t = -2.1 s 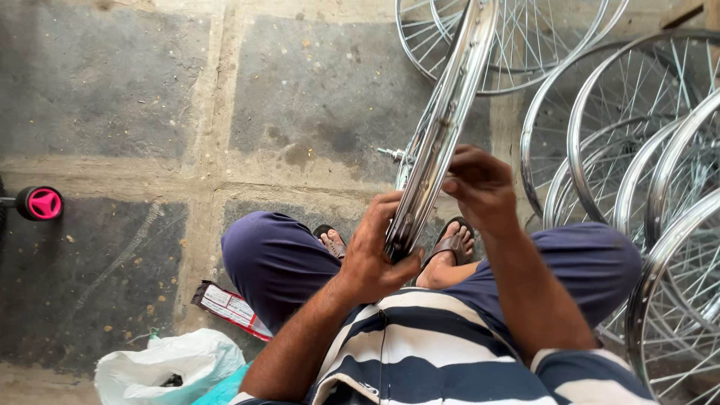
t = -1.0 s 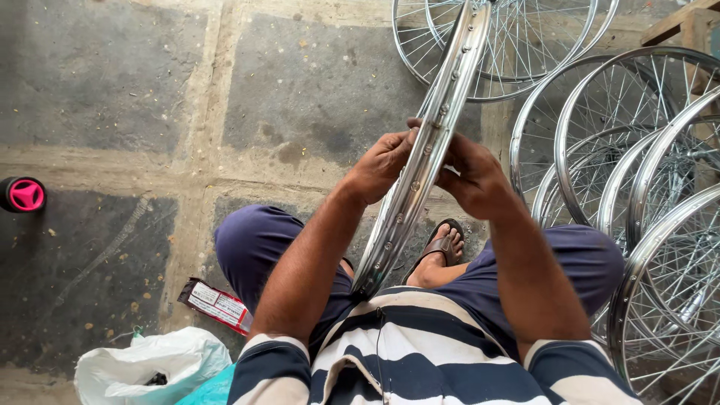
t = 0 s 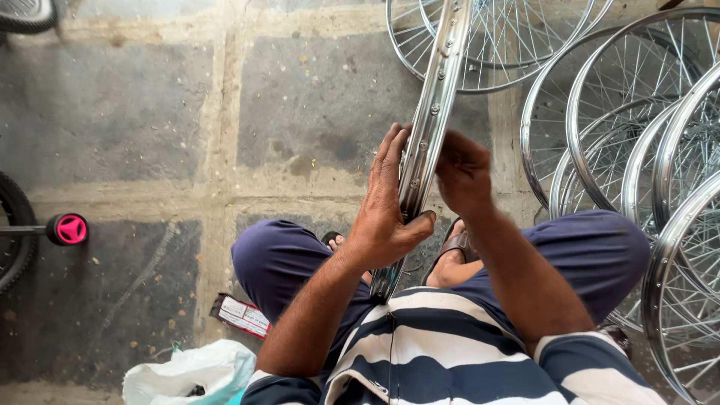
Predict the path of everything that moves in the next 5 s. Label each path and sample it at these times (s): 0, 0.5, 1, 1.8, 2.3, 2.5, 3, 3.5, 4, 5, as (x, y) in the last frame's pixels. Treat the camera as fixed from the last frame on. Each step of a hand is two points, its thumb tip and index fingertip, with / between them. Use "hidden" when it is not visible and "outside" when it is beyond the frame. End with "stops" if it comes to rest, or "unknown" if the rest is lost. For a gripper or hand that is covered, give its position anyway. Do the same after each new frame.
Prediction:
chrome spoked bicycle wheel: (424, 146) (435, 143) (437, 146) (437, 150) (439, 147) (439, 147) (436, 129) (422, 136) (416, 150) (448, 192)
small metal spoke wrench: (450, 161) (455, 167) (458, 162) (453, 165) (456, 162) (457, 165) (459, 141) (443, 162) hidden hidden
left hand: (422, 220)/(400, 131) (414, 158)/(430, 134) (411, 160)/(432, 143) (410, 161)/(430, 147) (413, 147)/(433, 142) (406, 161)/(429, 149) (422, 236)/(399, 163) (407, 226)/(396, 140) (421, 239)/(384, 154) (422, 254)/(420, 168)
right hand: (432, 157)/(430, 130) (427, 164)/(439, 126) (411, 149)/(442, 133) (419, 166)/(429, 128) (424, 146)/(439, 126) (426, 160)/(435, 139) (438, 150)/(441, 131) (435, 165)/(438, 149) (402, 163)/(425, 150) (418, 199)/(416, 183)

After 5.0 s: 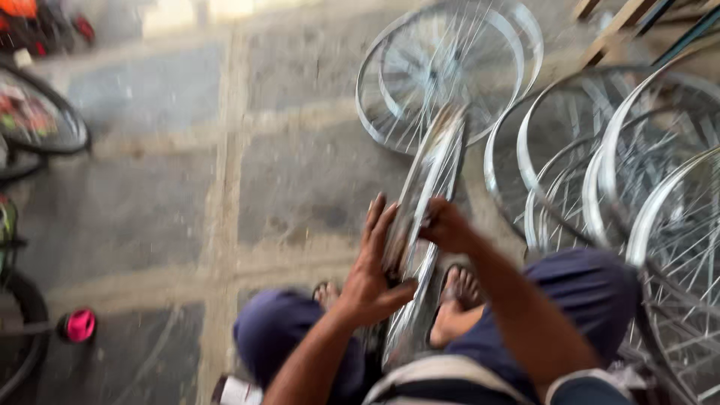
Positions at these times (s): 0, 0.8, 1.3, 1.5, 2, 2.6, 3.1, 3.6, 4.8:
chrome spoked bicycle wheel: (421, 225) (423, 181) (432, 185) stops
left hand: (407, 285)/(393, 206) (401, 270)/(380, 192) (405, 277)/(380, 198) (408, 281)/(383, 200) (411, 276)/(383, 202) (408, 273)/(378, 199) (411, 275)/(382, 200) stops
right hand: (396, 236)/(393, 221) (404, 205)/(422, 204) (443, 203)/(421, 192) (418, 217)/(435, 192) (416, 224)/(413, 208) (430, 214)/(435, 202) (421, 209)/(436, 195) (450, 219)/(435, 190) (447, 210)/(431, 191)

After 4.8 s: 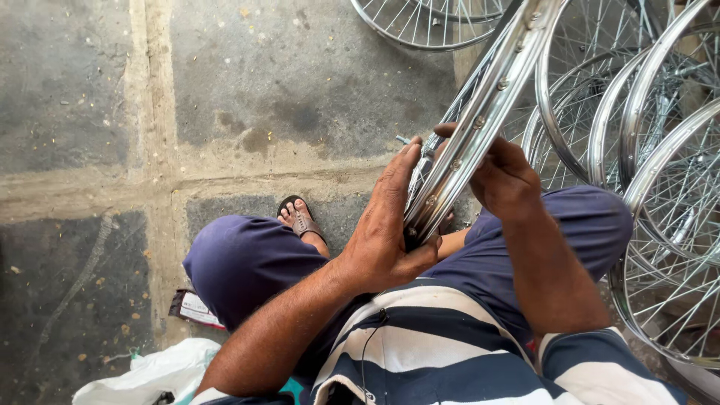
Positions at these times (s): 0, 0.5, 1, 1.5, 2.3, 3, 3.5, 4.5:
chrome spoked bicycle wheel: (468, 133) (469, 131) (472, 129) (468, 130) (466, 130) (471, 125) (471, 129) (459, 120)
left hand: (429, 237)/(410, 148) (430, 243)/(411, 149) (428, 242)/(413, 147) (426, 238)/(409, 148) (423, 240)/(409, 147) (434, 232)/(414, 145) (429, 242)/(415, 147) (420, 235)/(423, 184)
right hand: (474, 164)/(458, 137) (474, 183)/(473, 138) (436, 151)/(464, 165) (479, 163)/(467, 133) (467, 172)/(463, 132) (470, 162)/(456, 136) (476, 164)/(460, 145) (459, 143)/(462, 130)

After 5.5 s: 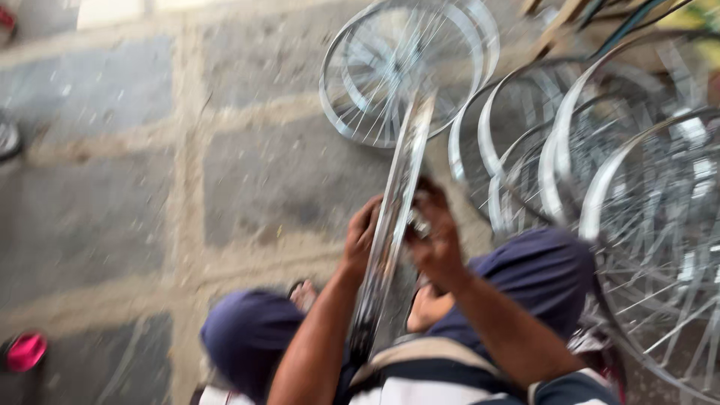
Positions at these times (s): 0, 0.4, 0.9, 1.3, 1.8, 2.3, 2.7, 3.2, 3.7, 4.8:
chrome spoked bicycle wheel: (396, 214) (389, 227) (397, 209) (376, 227) (379, 232) (383, 229) stops
small metal spoke wrench: hidden hidden (420, 204) hidden hidden hidden (405, 253) (406, 257) (407, 260) hidden
left hand: (378, 209)/(393, 199) (372, 212)/(396, 208) (394, 306)/(374, 246) (384, 292)/(355, 222) (399, 297)/(350, 227) (400, 299)/(360, 234) stops
right hand: (406, 229)/(406, 195) (392, 229)/(380, 204) (407, 198)/(411, 183) (392, 258)/(391, 241) (384, 259)/(379, 236) (405, 262)/(400, 244) (392, 254)/(393, 235) (396, 265)/(388, 255) (394, 266)/(399, 248) (399, 225)/(385, 206)

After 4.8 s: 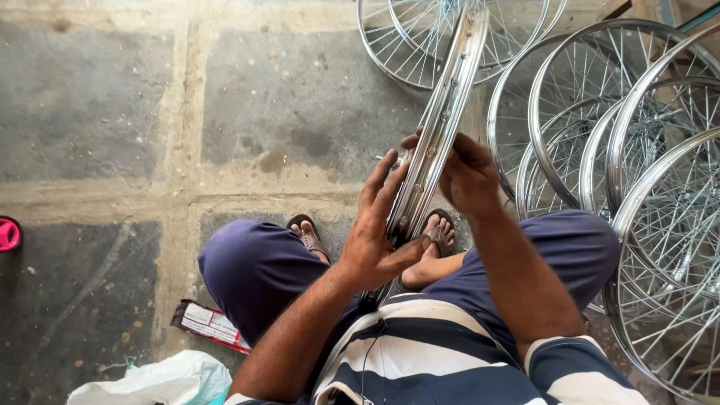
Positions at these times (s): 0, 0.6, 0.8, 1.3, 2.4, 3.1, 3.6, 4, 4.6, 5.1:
chrome spoked bicycle wheel: (430, 158) (421, 162) (426, 157) (434, 152) (444, 159) (444, 161) (447, 152) (419, 162) (432, 156) (439, 164)
small metal spoke wrench: hidden (450, 174) (455, 175) (462, 174) (464, 174) (468, 180) (473, 177) (460, 146) (460, 168) (460, 187)
left hand: (425, 240)/(405, 165) (399, 166)/(417, 147) (405, 163)/(421, 143) (409, 155)/(434, 149) (415, 172)/(434, 159) (414, 173)/(435, 163) (418, 260)/(405, 188) (408, 229)/(398, 159) (429, 227)/(411, 135) (413, 176)/(421, 130)
right hand: (445, 157)/(433, 132) (426, 171)/(427, 149) (430, 167)/(426, 147) (433, 176)/(432, 142) (423, 171)/(441, 147) (429, 174)/(443, 146) (451, 172)/(460, 161) (454, 155)/(457, 138) (451, 165)/(441, 148) (430, 178)/(450, 147)

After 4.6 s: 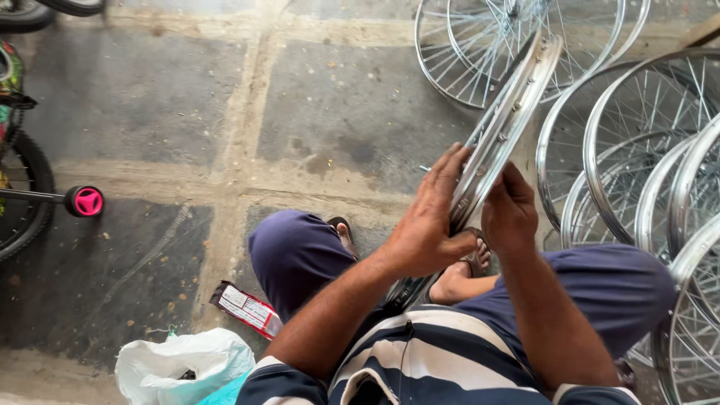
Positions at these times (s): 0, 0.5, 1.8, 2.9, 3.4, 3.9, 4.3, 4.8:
chrome spoked bicycle wheel: (478, 169) (485, 176) (480, 179) (488, 181) (499, 177) (485, 163) (473, 171) (476, 167)
small metal spoke wrench: (506, 183) (504, 201) (503, 185) (510, 199) (515, 200) (507, 177) (491, 191) (483, 200)
left hand: (468, 237)/(461, 146) (458, 185)/(470, 143) (449, 170)/(472, 162) (465, 183)/(480, 185) (462, 185)/(485, 178) (471, 268)/(455, 183) (467, 237)/(456, 156) (469, 243)/(449, 159)
right hand: (496, 181)/(487, 163) (474, 190)/(498, 162) (457, 169)/(481, 154) (478, 206)/(475, 163) (482, 183)/(498, 162) (488, 181)/(503, 166) (472, 195)/(474, 176) (454, 187)/(482, 180)

